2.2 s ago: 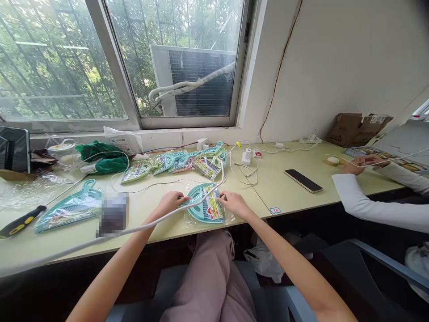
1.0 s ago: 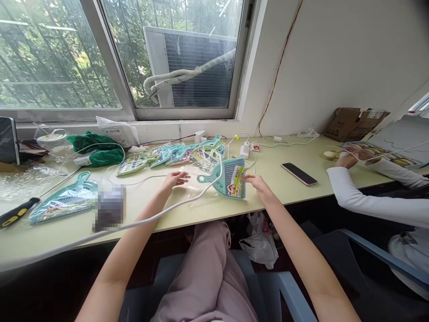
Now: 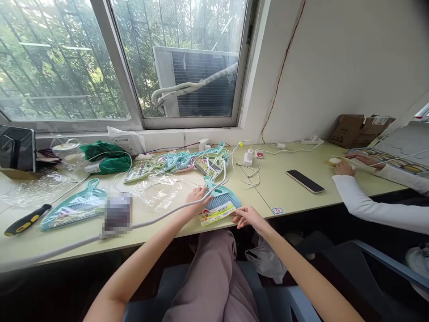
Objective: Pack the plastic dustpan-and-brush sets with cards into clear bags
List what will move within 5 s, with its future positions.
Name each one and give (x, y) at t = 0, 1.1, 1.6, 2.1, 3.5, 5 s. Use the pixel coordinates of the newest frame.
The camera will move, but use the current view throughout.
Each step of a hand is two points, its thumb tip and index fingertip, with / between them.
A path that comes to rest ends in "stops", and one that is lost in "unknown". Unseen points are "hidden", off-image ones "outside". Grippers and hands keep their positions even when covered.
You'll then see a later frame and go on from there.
teal plastic dustpan: (219, 201) (213, 199) (210, 201) (215, 202) hidden (193, 199)
teal hand brush: (218, 199) (212, 198) (210, 199) (211, 200) (227, 189) (228, 197)
colorful printed card: (218, 213) (246, 190) (250, 192) stops
left hand: (214, 196)/(212, 191) (206, 186)/(208, 183) unknown
right hand: (233, 211)/(232, 215) (250, 189)/(252, 189) (212, 192)/(216, 194) (215, 189)/(215, 191) (223, 184)/(222, 180) (235, 189)/(234, 189)

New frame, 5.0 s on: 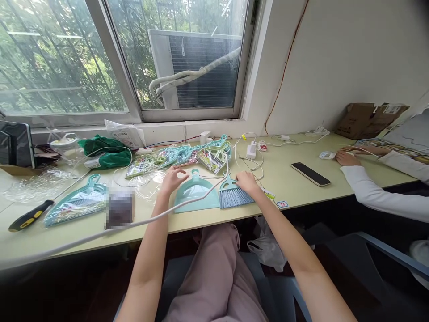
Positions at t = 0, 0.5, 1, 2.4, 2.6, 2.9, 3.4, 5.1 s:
teal plastic dustpan: (196, 193) (198, 194) (201, 195) (207, 190) (208, 189) (207, 189) (208, 189) (216, 182)
teal hand brush: (231, 191) (232, 198) (201, 195) (206, 188) (208, 186) (207, 187) (208, 187) (214, 177)
colorful printed card: (268, 194) (268, 194) (268, 194) (268, 194) (268, 194) (261, 189) (256, 185) (221, 172)
right hand: (238, 182)/(238, 183) (231, 184)/(229, 184) (210, 185)/(208, 185) (205, 177)/(206, 177) (219, 174)/(218, 174) (262, 192)/(264, 187) (254, 192)/(252, 189) (229, 183)/(228, 177)

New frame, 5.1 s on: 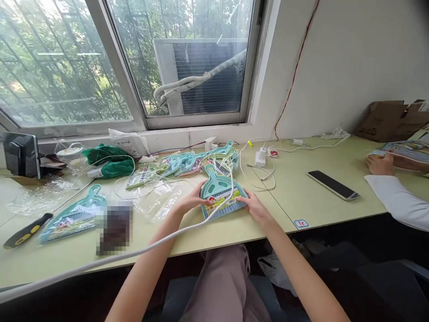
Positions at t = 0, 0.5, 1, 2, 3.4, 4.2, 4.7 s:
teal plastic dustpan: (221, 194) (227, 186) (231, 193) (233, 205) (226, 203) (216, 210) (219, 196)
teal hand brush: (219, 189) (224, 182) (227, 189) (229, 201) (223, 198) (215, 205) (217, 192)
colorful printed card: (223, 201) (229, 194) (234, 202) (235, 208) (232, 208) (217, 217) (224, 202)
clear plastic bag: (158, 199) (158, 199) (158, 199) (187, 196) (201, 182) (202, 192) hidden
left hand: (213, 202)/(213, 178) (222, 201)/(217, 180) (199, 190)/(191, 177) (194, 207)/(195, 198) (205, 186)/(207, 189) (213, 193)/(212, 196) unknown
right hand: (236, 196)/(234, 188) (238, 193)/(235, 186) (236, 198)/(237, 194) (236, 212)/(237, 210) (227, 207)/(227, 209) (214, 213)/(216, 212) (223, 202)/(225, 198)

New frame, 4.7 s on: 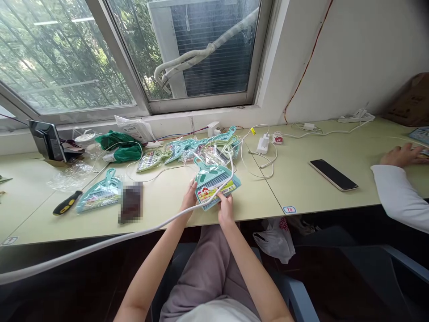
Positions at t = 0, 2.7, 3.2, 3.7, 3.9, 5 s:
teal plastic dustpan: (214, 183) (201, 184) (205, 187) (205, 177) (209, 175) (215, 178)
teal hand brush: (213, 180) (200, 183) (203, 186) (203, 175) (207, 173) (213, 176)
colorful printed card: (217, 191) (215, 185) (216, 188) (217, 181) (219, 180) (224, 183)
clear plastic bag: hidden (199, 187) (202, 189) (198, 179) (201, 177) (213, 180)
right hand: (217, 190)/(221, 185) (217, 177)/(215, 176) (214, 180)/(215, 177) (216, 175)/(216, 172) (220, 173)/(221, 171) (221, 175)/(223, 171)

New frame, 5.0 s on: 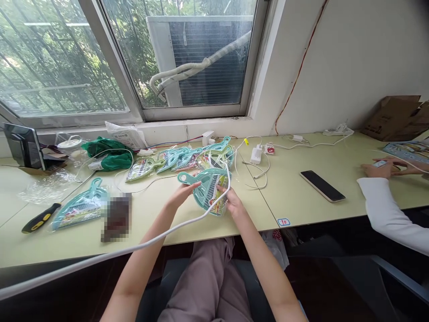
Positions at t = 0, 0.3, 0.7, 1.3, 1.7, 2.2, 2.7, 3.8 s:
teal plastic dustpan: (210, 190) (211, 190) (210, 184) (215, 188) (206, 204) (202, 208) (199, 210) (202, 201)
teal hand brush: (208, 188) (209, 189) (208, 184) (212, 189) (203, 207) (199, 211) (197, 212) (202, 205)
colorful printed card: (219, 195) (221, 193) (219, 182) (223, 187) (211, 199) (206, 202) (204, 203) (204, 193)
clear plastic bag: (208, 193) (212, 195) (211, 186) (216, 188) (208, 206) (204, 210) (202, 211) (202, 202)
left hand: (199, 182)/(201, 176) (202, 184)/(205, 185) (200, 182)/(203, 183) (186, 199)/(185, 191) (193, 190)/(192, 181) (197, 186)/(201, 183) (197, 186)/(200, 182) (190, 183)/(189, 180)
right hand: (216, 186)/(219, 183) (219, 186)/(220, 182) (227, 173)/(223, 173) (224, 186)/(222, 179) (210, 200)/(204, 187) (207, 190)/(206, 184) (204, 201)/(198, 184) (222, 190)/(221, 189)

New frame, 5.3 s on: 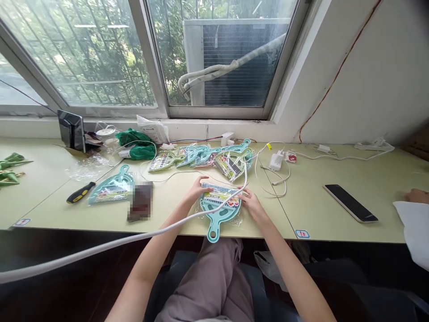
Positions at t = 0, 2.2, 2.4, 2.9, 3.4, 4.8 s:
teal plastic dustpan: (219, 204) (108, 188) stops
teal hand brush: (219, 207) (110, 185) stops
colorful printed card: (221, 195) (106, 192) stops
clear plastic bag: (220, 204) (107, 190) stops
bagged green dustpan set: (164, 161) (164, 161) (168, 155) (166, 148) (213, 196) (218, 198)
left hand: (214, 189)/(211, 178) (164, 163)/(161, 163) (170, 165)/(168, 166) (165, 143)/(165, 148) unknown
right hand: (239, 195)/(238, 188) (234, 191)/(230, 190) (234, 191)/(230, 191) (229, 191)/(226, 189) (219, 189)/(220, 181) (235, 196)/(232, 195)

